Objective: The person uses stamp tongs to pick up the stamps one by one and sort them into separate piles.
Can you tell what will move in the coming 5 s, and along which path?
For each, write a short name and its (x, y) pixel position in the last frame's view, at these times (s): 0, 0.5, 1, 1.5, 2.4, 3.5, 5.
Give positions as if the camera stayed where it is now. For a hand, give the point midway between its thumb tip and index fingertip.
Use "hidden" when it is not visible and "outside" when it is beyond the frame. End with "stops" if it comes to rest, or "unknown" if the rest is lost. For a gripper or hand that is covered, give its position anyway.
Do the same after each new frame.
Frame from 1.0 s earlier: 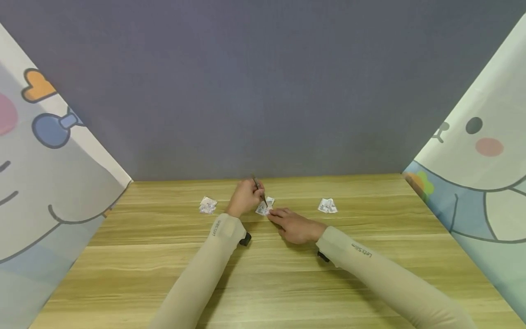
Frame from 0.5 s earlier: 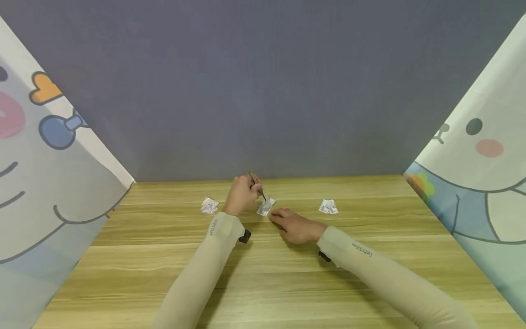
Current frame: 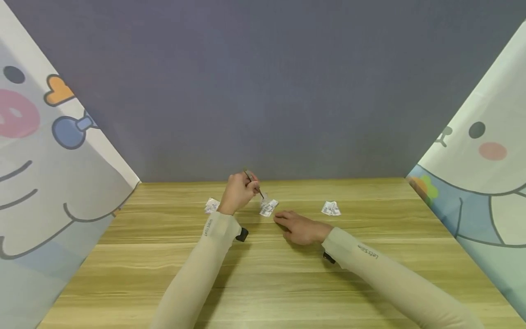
metal stamp tongs: (255, 185) (240, 181) (212, 185) (202, 189) (211, 183) (252, 191) (261, 185)
pale postage stamp: (265, 202) (252, 197) (224, 202) (216, 206) (216, 205) (216, 205) hidden
left hand: (256, 184) (242, 182) (212, 185) (200, 189) (211, 184) (253, 191) (263, 187)
right hand: (277, 229) (277, 230) (278, 230) (277, 229) (266, 220) (269, 226) (287, 218)

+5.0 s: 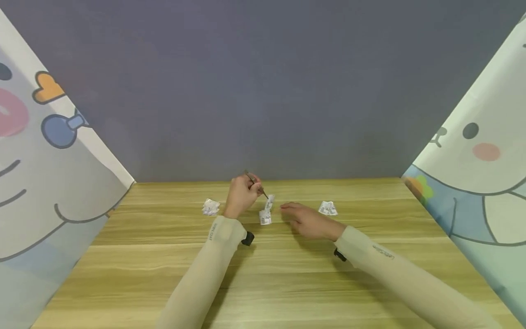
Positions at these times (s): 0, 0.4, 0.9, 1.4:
metal stamp tongs: (258, 186) (277, 185) (301, 186) (313, 192)
white printed postage stamp: (270, 202) (289, 202) (312, 203) (324, 208)
left hand: (260, 187) (280, 189) (305, 187) (317, 191)
right hand: (285, 218) (304, 209) (325, 206) (327, 215)

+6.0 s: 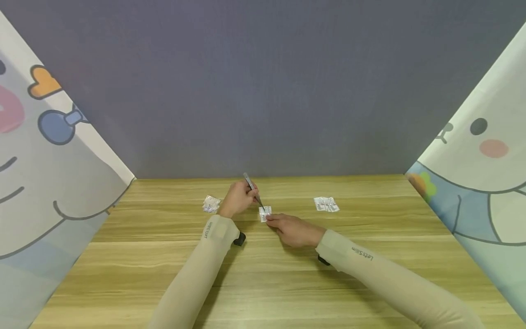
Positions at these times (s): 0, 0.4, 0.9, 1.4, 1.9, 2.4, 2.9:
metal stamp tongs: (255, 191) (257, 193) (252, 189) (268, 181) (288, 178) (304, 180) (315, 185)
white printed postage stamp: (265, 214) (266, 214) (264, 209) (280, 200) (300, 201) (318, 203) (323, 205)
left hand: (256, 194) (258, 197) (254, 191) (271, 181) (292, 180) (308, 181) (317, 185)
right hand: (270, 229) (270, 230) (276, 228) (295, 218) (315, 218) (327, 216) (325, 217)

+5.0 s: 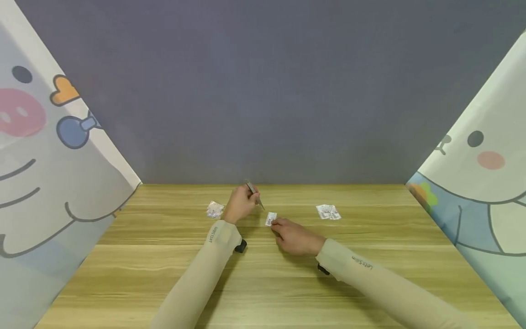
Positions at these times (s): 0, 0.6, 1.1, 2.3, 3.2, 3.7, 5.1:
metal stamp tongs: (256, 196) (260, 197) (264, 197) (261, 197) (280, 186) (308, 188) (278, 210)
white printed postage stamp: (271, 218) (270, 218) (270, 219) (268, 215) (293, 210) (320, 212) hidden
left hand: (257, 197) (261, 199) (266, 198) (263, 198) (283, 186) (311, 188) (278, 215)
right hand: (273, 236) (275, 235) (276, 235) (278, 233) (308, 222) (325, 220) (326, 227)

